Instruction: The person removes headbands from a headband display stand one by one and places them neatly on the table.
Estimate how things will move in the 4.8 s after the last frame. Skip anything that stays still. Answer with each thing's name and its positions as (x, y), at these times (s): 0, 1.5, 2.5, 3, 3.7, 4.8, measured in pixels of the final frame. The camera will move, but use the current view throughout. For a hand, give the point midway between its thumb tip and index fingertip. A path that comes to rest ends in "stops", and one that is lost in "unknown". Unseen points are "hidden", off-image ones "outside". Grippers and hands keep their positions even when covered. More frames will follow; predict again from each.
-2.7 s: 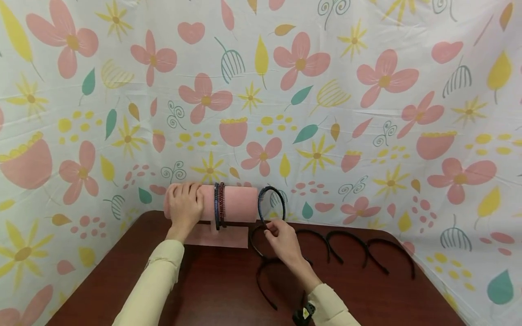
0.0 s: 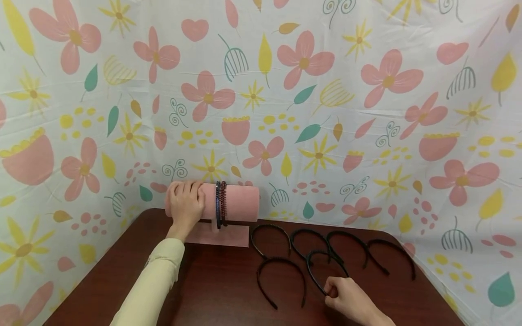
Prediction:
black headband: (327, 272) (329, 283) stops
right hand: (335, 299) (327, 283) (292, 254) (274, 246) (256, 232) (233, 222)

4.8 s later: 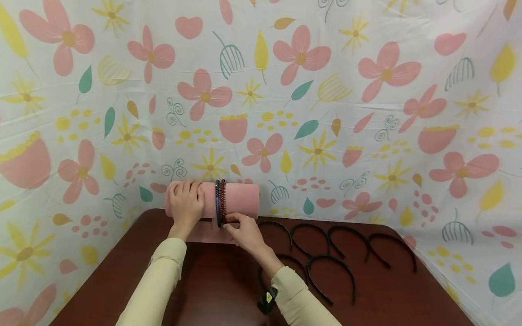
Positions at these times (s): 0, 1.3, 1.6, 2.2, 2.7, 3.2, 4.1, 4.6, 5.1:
reddish-brown toothed headband: (223, 201) (231, 200) (235, 200) (248, 200) (265, 199) (286, 205) (320, 221) (337, 230) (349, 242)
right hand: (234, 220) (239, 216) (244, 216) (256, 215) (268, 215) (286, 219) (316, 234) (331, 243) (343, 254)

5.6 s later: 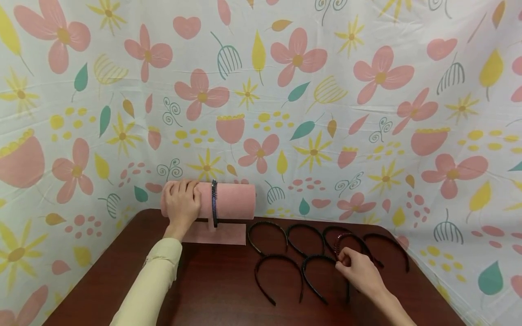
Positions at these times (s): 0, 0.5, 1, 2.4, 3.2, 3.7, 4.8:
reddish-brown toothed headband: (353, 253) (371, 273) (375, 281) stops
right hand: (346, 265) (361, 277) (361, 284) (320, 260) (284, 242) (265, 229) (233, 221)

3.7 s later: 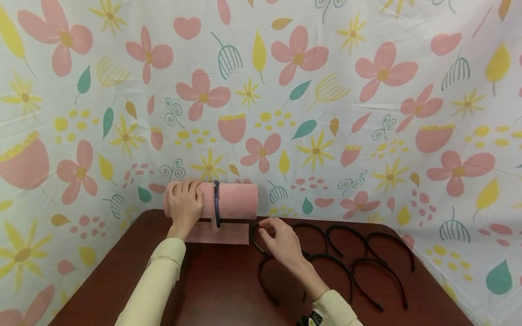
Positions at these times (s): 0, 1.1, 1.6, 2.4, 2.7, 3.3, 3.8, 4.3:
dark blue toothed headband: (217, 204) (217, 204) (217, 204) (219, 201) (222, 200) (232, 200) (240, 200) (249, 200)
right hand: (267, 229) (236, 220) (229, 219) (231, 218) (235, 216) (244, 216) (252, 216) (262, 217)

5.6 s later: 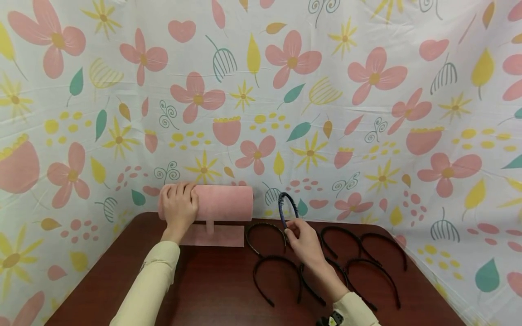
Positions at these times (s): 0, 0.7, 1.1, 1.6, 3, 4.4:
dark blue toothed headband: (288, 211) (312, 222) (326, 232) (346, 241) (393, 265) (420, 288)
right hand: (293, 229) (318, 240) (332, 249) (349, 257) (395, 280) (415, 305)

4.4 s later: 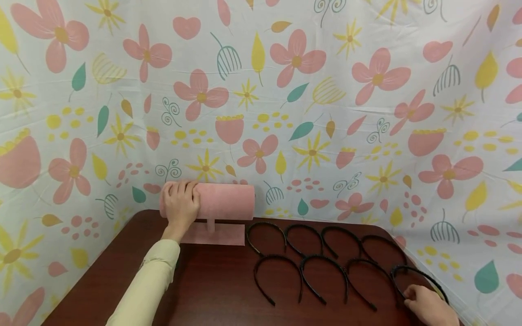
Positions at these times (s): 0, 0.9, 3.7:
right hand: (414, 304) (403, 297) (398, 294)

